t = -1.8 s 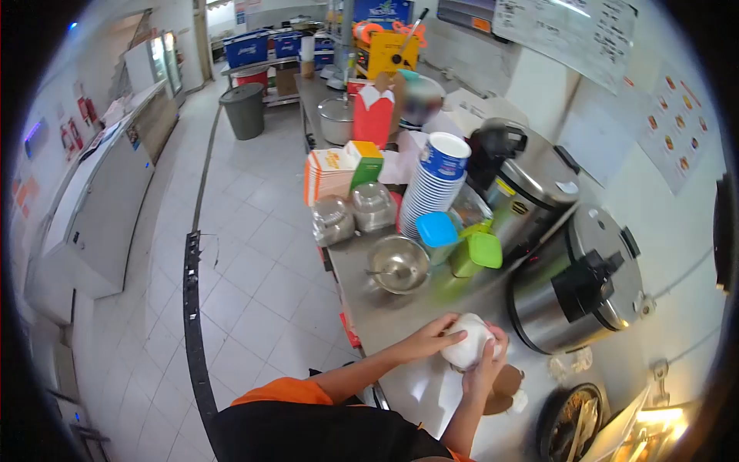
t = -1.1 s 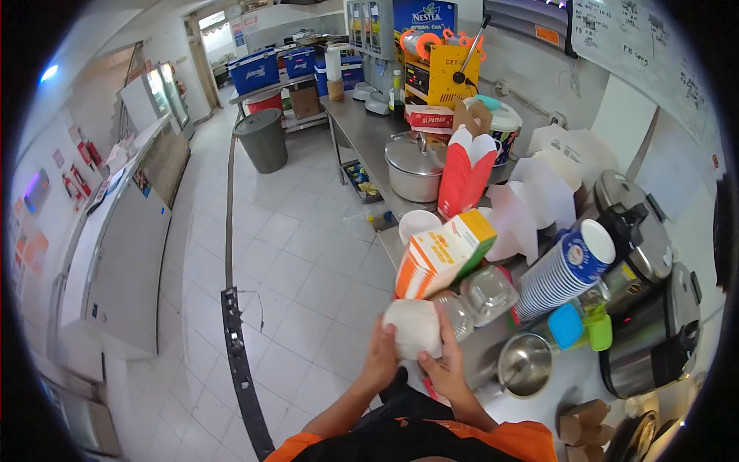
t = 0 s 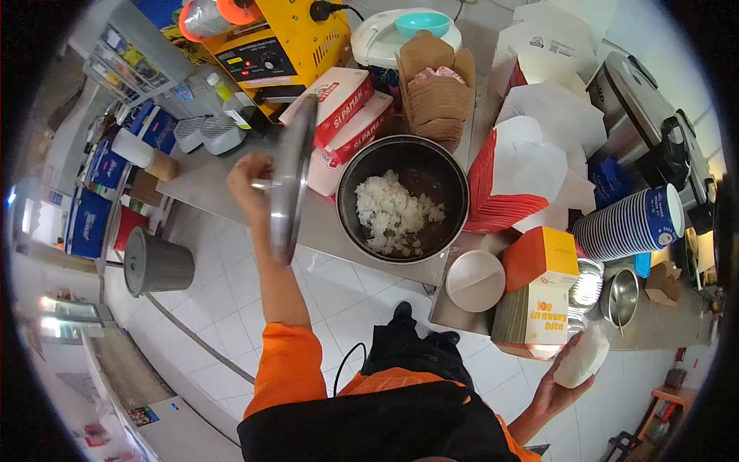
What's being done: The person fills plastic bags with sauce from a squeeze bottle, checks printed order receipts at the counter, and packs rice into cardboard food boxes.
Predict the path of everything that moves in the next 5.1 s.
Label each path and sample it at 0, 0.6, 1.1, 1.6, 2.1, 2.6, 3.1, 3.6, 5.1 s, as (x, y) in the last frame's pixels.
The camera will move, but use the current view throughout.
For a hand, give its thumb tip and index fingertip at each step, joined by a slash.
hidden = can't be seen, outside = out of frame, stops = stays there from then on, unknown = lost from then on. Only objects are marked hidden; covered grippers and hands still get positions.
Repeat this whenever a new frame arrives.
paper-wrapped rice ball: (581, 357) (597, 377) (603, 418) (631, 408) (697, 325) (708, 282) (690, 188) hidden hidden
steel pot lid: (293, 179) (385, 190) (428, 205) (416, 219) stops
brown cardboard food box: (672, 285) (672, 285) (672, 285) (672, 285) (672, 285) (672, 285) (672, 285) (672, 285) (445, 402)
left hand: (259, 160)/(266, 160) (380, 164)/(374, 169) (424, 177)/(417, 181) (590, 334)/(586, 313) unknown
right hand: (593, 370)/(591, 339) (601, 395)/(607, 356) (602, 435)/(612, 407) (635, 420)/(635, 404) (701, 335)/(701, 319) (714, 286)/(709, 276) (695, 187)/(688, 176) (698, 276)/(701, 266) (481, 434)/(485, 400)

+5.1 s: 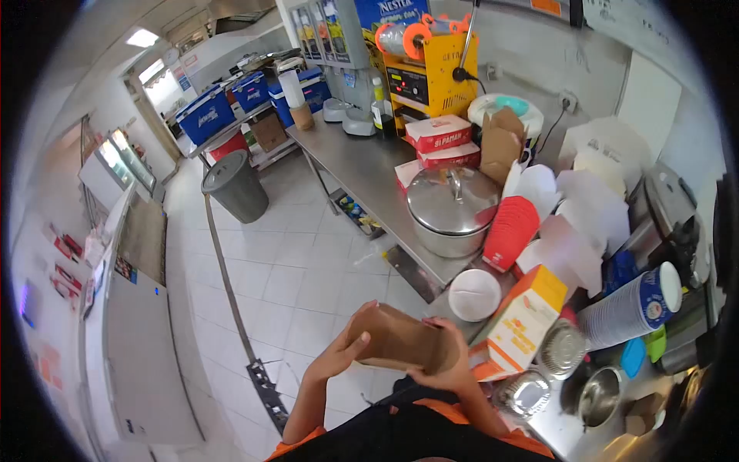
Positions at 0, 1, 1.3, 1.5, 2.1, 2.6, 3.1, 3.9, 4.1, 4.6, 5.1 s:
steel pot lid: (453, 199) (367, 124) (363, 155) (370, 156) (389, 150) stops
brown cardboard food box: (398, 340) (381, 198) (387, 191) stops
teal plastic rice scoop: (510, 105) (510, 105) (510, 105) (510, 105) (510, 105) (528, 109) (449, 183) (443, 188) (443, 196) (442, 187) (452, 182)
left hand: (370, 334)/(373, 304) (352, 103)/(347, 110) (357, 140)/(351, 143) (368, 144)/(362, 148) (423, 92)/(426, 86) (515, 119)/(521, 109) (437, 172)/(454, 176) (436, 183)/(451, 188) (434, 187)/(448, 194) (430, 179)/(449, 190) (436, 173)/(457, 182)
right hand: (410, 372)/(433, 320) (369, 214)/(404, 196) (376, 213)/(413, 195) (376, 218)/(412, 208) (460, 246)/(471, 245) (453, 228)/(478, 240) (457, 227)/(481, 236) (458, 228)/(478, 228) (457, 227)/(478, 228) (465, 224)/(479, 230) (466, 223)/(479, 230)

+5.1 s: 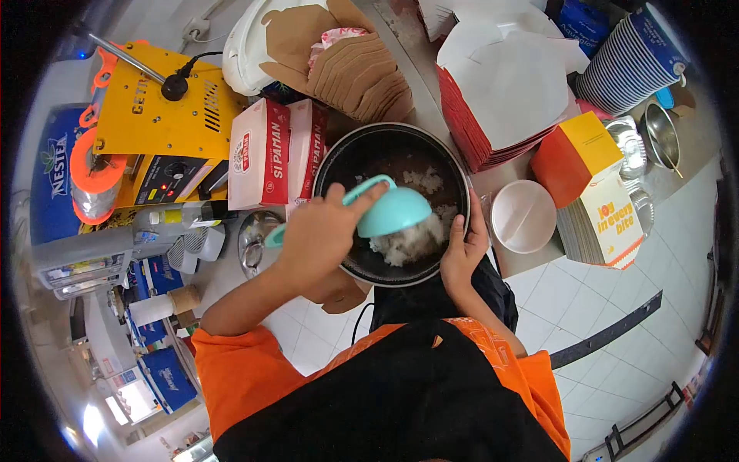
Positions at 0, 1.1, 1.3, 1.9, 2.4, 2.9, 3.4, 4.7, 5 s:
brown cardboard food box: (339, 295) (339, 295) (339, 295) (339, 295) (339, 295) (339, 295) (339, 295) (334, 274) (333, 271)
teal plastic rice scoop: (387, 211) (396, 201) (399, 170) (386, 223) (411, 228) (419, 207) (393, 213) (316, 272) (300, 272)
left hand: (348, 225)/(381, 193) (370, 198)/(389, 175) (375, 175)/(394, 152) (361, 225)/(379, 202) (383, 237)/(398, 219) (390, 220)/(398, 192) (367, 244)/(381, 225) (302, 281)/(305, 257) (286, 286)/(291, 266)
right hand: (460, 213)/(472, 190) (459, 215)/(471, 191) (460, 216)/(472, 190) (460, 214)/(472, 190) (463, 214)/(466, 188) (462, 209)/(466, 185) (468, 205)/(468, 181) (337, 293)/(322, 255) (341, 291)/(330, 246)

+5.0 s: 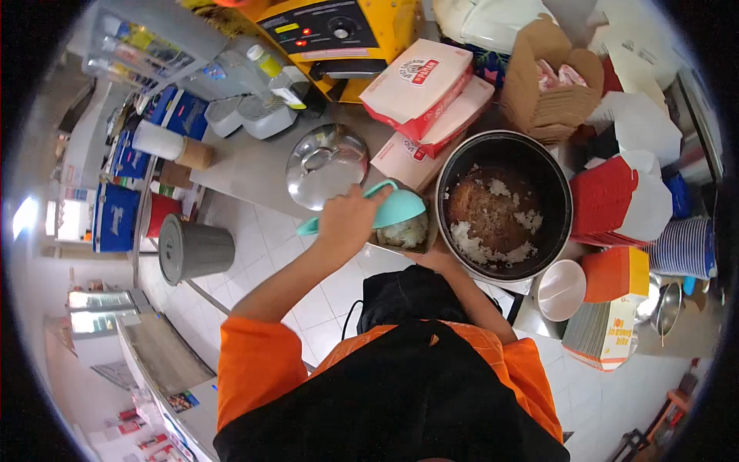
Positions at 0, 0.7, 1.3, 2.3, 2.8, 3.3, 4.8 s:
steel pot lid: (327, 166) (327, 166) (327, 166) (316, 171) (504, 233) (538, 244) (538, 244)
brown cardboard food box: (404, 228) (399, 225) (396, 209) (377, 252) (535, 394) (566, 455) (690, 332)
teal plastic rice scoop: (391, 208) (395, 183) (521, 206) (503, 229) hidden hidden hidden
left hand: (369, 211)/(386, 195) (371, 177)/(398, 158) (501, 201)/(527, 186) (292, 154)/(293, 160) (533, 216)/(498, 206) (535, 189)/(530, 166) (692, 343)/(695, 328)
right hand: (398, 250)/(419, 205) (402, 255)/(415, 208) (423, 287)/(432, 235) (373, 286)/(416, 242) (494, 396)/(517, 393) (545, 450)/(553, 451) unknown

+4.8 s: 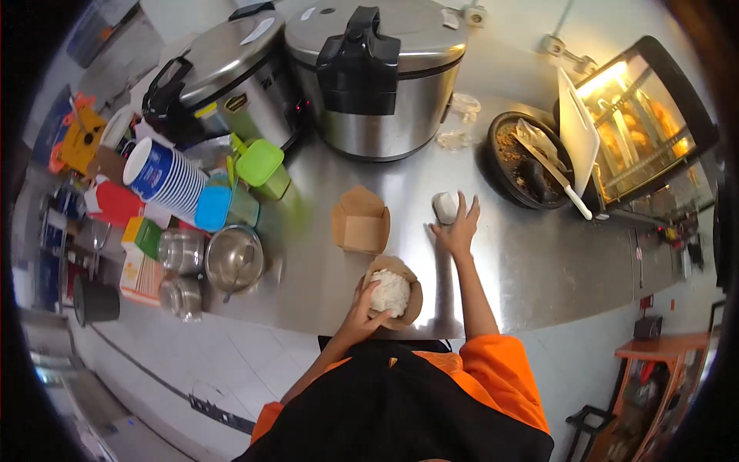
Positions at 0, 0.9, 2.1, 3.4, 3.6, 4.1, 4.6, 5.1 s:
brown cardboard food box: (390, 293) (445, 277) stops
white rice ball: (446, 207) (338, 280) (328, 213) hidden hidden hidden (357, 222) (357, 222)
white wrapping paper: hidden (334, 274) (305, 207) (348, 186) (340, 194) (218, 265) (100, 226) hidden
left hand: (388, 311)/(378, 282) (298, 256)/(310, 248) (298, 215)/(290, 182) (370, 230)/(345, 195) (315, 243)/(321, 225) (208, 272)/(204, 269) (100, 236)/(101, 203) (79, 144)/(79, 143)
right hand: (441, 223)/(464, 195) (384, 271)/(360, 232) (328, 241)/(335, 190) (345, 173)/(334, 143) (365, 134)/(354, 103) (195, 240)/(185, 232) (111, 250)/(98, 226) (242, 226)/(245, 194)

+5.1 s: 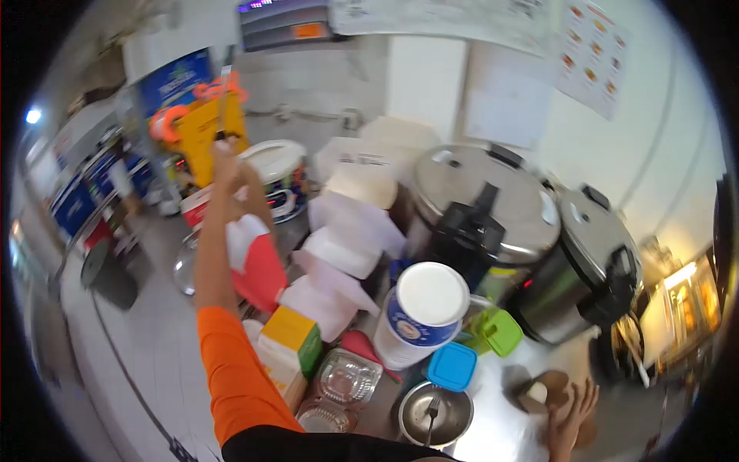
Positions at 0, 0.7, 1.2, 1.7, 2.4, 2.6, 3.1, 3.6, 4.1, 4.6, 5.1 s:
brown cardboard food box: (581, 429) (581, 429) (597, 418) (612, 435) (663, 395) (662, 395) (662, 395) (662, 395) hidden hidden hidden
brown cardboard food box: (543, 393) (543, 393) (549, 390) (566, 451) (651, 403) (653, 402) (653, 402) (653, 402) hidden hidden hidden
white rice ball: (537, 393) (537, 393) (537, 393) (559, 452) (646, 406) (649, 404) (649, 404) hidden hidden hidden hidden
clear plastic glove: (630, 331) (630, 331) (630, 331) (630, 331) (623, 324) (639, 358) hidden hidden hidden hidden hidden
left hand: (233, 143)/(230, 140) (279, 128)/(279, 112) (557, 404)/(561, 383) (534, 401)/(528, 395) (630, 328)/(630, 324) (648, 348)/(647, 346) unknown
right hand: (558, 406)/(577, 386) (559, 448)/(582, 445) (567, 396)/(564, 400) (593, 440)/(594, 435) (660, 403)/(667, 395) (647, 425)/(649, 422) unknown

